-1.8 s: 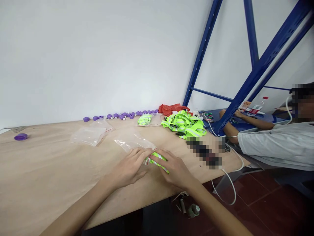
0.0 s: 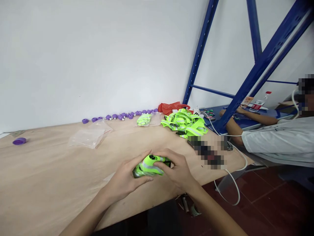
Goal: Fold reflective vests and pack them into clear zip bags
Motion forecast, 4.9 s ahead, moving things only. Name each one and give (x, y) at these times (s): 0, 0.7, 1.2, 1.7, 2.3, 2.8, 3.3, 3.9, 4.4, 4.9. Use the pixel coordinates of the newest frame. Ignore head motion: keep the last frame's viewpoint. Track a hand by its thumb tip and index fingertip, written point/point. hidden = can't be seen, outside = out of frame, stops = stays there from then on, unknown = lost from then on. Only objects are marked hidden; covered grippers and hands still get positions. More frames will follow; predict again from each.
folded neon reflective vest: (151, 166) (147, 165) (132, 181) (130, 186) (132, 183) (134, 184) (147, 182) (150, 187) (152, 188) (129, 130)
clear zip bag: (140, 172) (142, 180) (137, 180) (139, 179) (141, 176) (142, 177) (146, 178) (146, 182) (148, 183) (128, 131)
left hand: (152, 177)/(151, 149) (155, 177)/(150, 160) (150, 170)/(147, 157) (142, 158)/(140, 161) (128, 159)/(136, 158) (126, 157)/(127, 161) (139, 157)/(137, 160) (145, 156)/(143, 157) (149, 158)/(148, 158) (124, 133)/(126, 133)
right hand: (155, 162)/(152, 155) (151, 161)/(151, 154) (150, 165)/(146, 164) (152, 159)/(149, 153) (151, 156)/(150, 155) (155, 156)/(155, 154) (159, 155)/(159, 157) (157, 158)/(157, 159) (158, 158)/(156, 158) (181, 159)/(179, 157)

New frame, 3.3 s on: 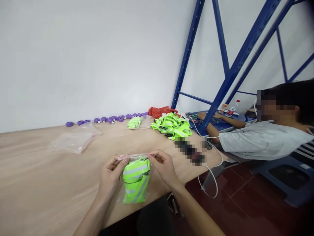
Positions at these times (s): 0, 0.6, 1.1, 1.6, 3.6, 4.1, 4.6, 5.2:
folded neon reflective vest: (136, 180) (136, 185) (138, 186) (119, 133) (114, 127) stops
clear zip bag: (135, 179) (136, 183) (137, 184) (118, 134) (114, 129) stops
neon reflective strap vest: hidden hidden hidden hidden (144, 76) (112, 120) (113, 145) (113, 169)
left hand: (129, 158)/(127, 162) (134, 158)/(133, 159) (138, 159)/(138, 160) (114, 136)/(116, 136) (131, 110)/(134, 113) (33, 98)/(29, 99) outside (78, 125)/(78, 125)
right hand: (148, 156)/(148, 158) (146, 159)/(146, 160) (147, 158)/(146, 159) (168, 159)/(166, 157) unknown

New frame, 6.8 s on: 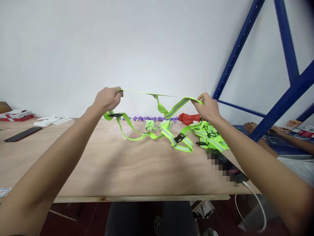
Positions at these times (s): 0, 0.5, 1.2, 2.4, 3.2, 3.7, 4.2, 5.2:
neon reflective strap vest: (161, 121) (154, 157) (154, 158) (152, 157) (152, 157) (152, 157) (152, 157) (150, 158)
left hand: (120, 94)/(123, 98) (129, 155)/(125, 154) (151, 134)/(156, 130) (144, 140)/(140, 139) (124, 135)/(125, 133) (135, 142)/(127, 146) (140, 146)/(131, 148) (142, 149)/(136, 147)
right hand: (192, 100)/(198, 101) (180, 179)/(179, 170) (167, 141)/(170, 140) (175, 138)/(175, 141) (178, 138)/(179, 142) (178, 139)/(179, 142) unknown

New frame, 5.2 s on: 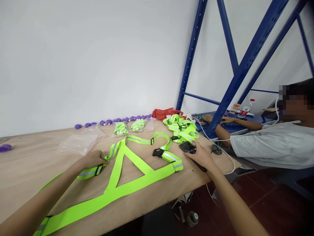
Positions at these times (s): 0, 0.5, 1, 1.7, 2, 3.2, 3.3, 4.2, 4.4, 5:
left hand: (109, 162)/(101, 161) (101, 148)/(102, 147) (102, 156)/(97, 149) (93, 165)/(90, 164) unknown

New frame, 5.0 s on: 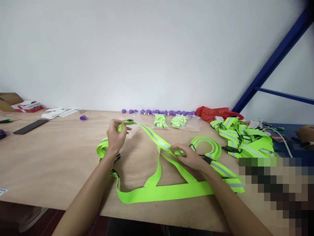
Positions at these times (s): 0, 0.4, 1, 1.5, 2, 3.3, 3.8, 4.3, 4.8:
neon reflective strap vest: (160, 167) (160, 167) (163, 165) (162, 166) (162, 166) (158, 162) (165, 163) stops
left hand: (126, 124)/(123, 123) (128, 138)/(132, 137) (160, 150)/(164, 149) (155, 139)/(146, 148) (147, 132)/(139, 139) (188, 227)/(201, 202) (189, 211)/(192, 200) (192, 210)/(194, 195) (215, 219)/(213, 191)
right hand: (178, 155)/(171, 152) (179, 142)/(180, 145) (172, 154)/(174, 157) (175, 154)/(176, 141) (178, 146)/(179, 149) (215, 157)/(222, 158) (236, 156)/(240, 148) (227, 151)/(229, 147) (226, 155)/(226, 153)

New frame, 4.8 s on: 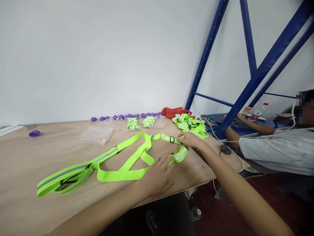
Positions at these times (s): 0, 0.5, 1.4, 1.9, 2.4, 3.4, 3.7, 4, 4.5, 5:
left hand: (173, 183)/(172, 166) (169, 181)/(172, 172) (169, 182)/(175, 172) (176, 143)/(170, 135) (166, 139)/(163, 135) (147, 135)/(148, 131) (148, 132)/(145, 125) (140, 127)/(137, 124) (144, 133)/(143, 133) (131, 140)/(139, 136)
right hand: (180, 140)/(180, 139) (178, 147)/(179, 145) (188, 137)/(187, 134) (183, 148)/(178, 141) (188, 164)/(177, 161) (192, 163)/(183, 159) (191, 163)/(181, 161) stops

